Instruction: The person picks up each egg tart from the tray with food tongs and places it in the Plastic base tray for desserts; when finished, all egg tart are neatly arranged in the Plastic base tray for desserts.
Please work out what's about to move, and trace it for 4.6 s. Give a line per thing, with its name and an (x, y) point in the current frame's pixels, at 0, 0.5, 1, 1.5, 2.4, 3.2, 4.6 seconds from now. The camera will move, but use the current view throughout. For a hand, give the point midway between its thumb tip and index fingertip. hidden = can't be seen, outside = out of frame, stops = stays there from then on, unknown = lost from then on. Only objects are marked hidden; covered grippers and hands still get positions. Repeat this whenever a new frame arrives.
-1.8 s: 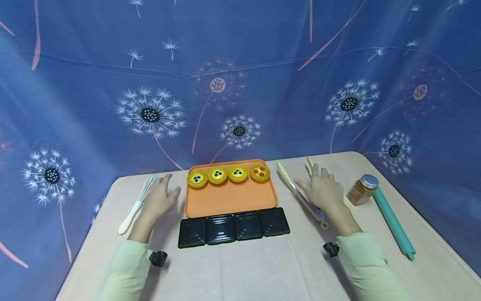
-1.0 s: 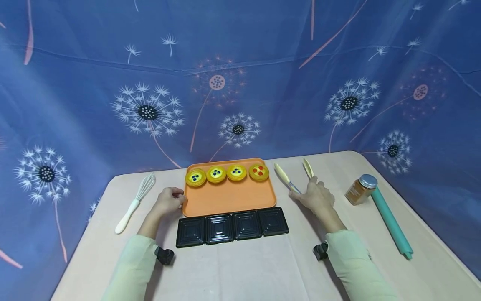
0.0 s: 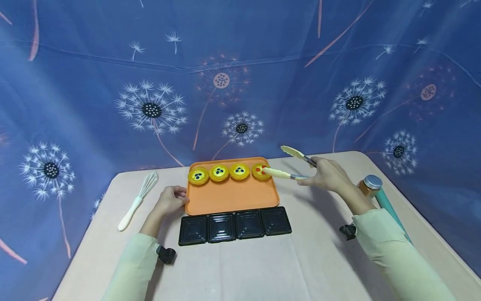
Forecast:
cream-tipped food tongs: (306, 170) (294, 170) (291, 169) (290, 166) (300, 175) (311, 201) (316, 212)
egg tart with red berries: (262, 171) (262, 171) (262, 171) (262, 169) (265, 179) (271, 206) (276, 219)
right hand: (310, 175) (298, 171) (294, 172) (294, 170) (302, 177) (314, 204) (318, 215)

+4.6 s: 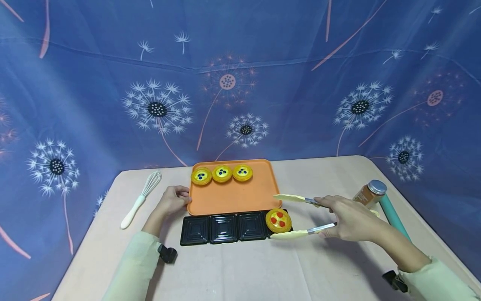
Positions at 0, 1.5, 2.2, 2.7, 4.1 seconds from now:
cream-tipped food tongs: (320, 216) (275, 173) (272, 170) (276, 170) (290, 217)
egg tart with blueberries: (242, 173) (242, 173) (243, 170) (243, 170) (250, 220)
right hand: (322, 218) (278, 176) (275, 172) (280, 173) (294, 221)

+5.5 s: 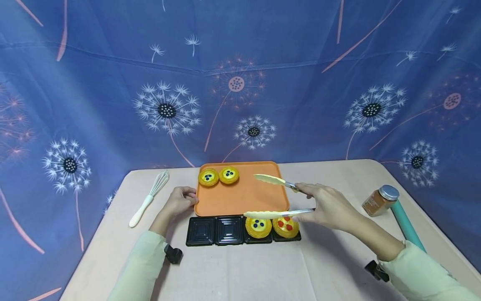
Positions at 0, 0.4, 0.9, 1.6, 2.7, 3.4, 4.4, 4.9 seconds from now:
cream-tipped food tongs: (299, 200) (278, 166) (257, 171) (257, 170) (266, 189) (263, 210) (261, 214) (257, 183)
egg tart with blueberries: (229, 175) (229, 175) (229, 175) (230, 172) (231, 197) (228, 221) stops
right hand: (299, 201) (281, 167) (261, 173) (260, 172) (270, 194) (266, 214) (263, 217) (260, 187)

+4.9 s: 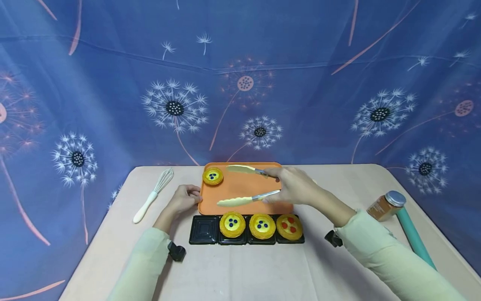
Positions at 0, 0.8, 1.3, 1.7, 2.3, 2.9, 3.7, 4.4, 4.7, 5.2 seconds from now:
cream-tipped food tongs: (263, 184) (243, 177) (239, 177) (240, 176) (245, 175) (246, 193) (238, 213) (237, 216) (237, 218) (279, 198)
egg tart with blueberries: (213, 176) (213, 176) (213, 176) (214, 176) (215, 176) (210, 198) (203, 222) (204, 226) stops
right hand: (267, 188) (246, 182) (241, 181) (242, 179) (246, 179) (248, 198) (239, 217) (239, 223) (239, 220) (280, 201)

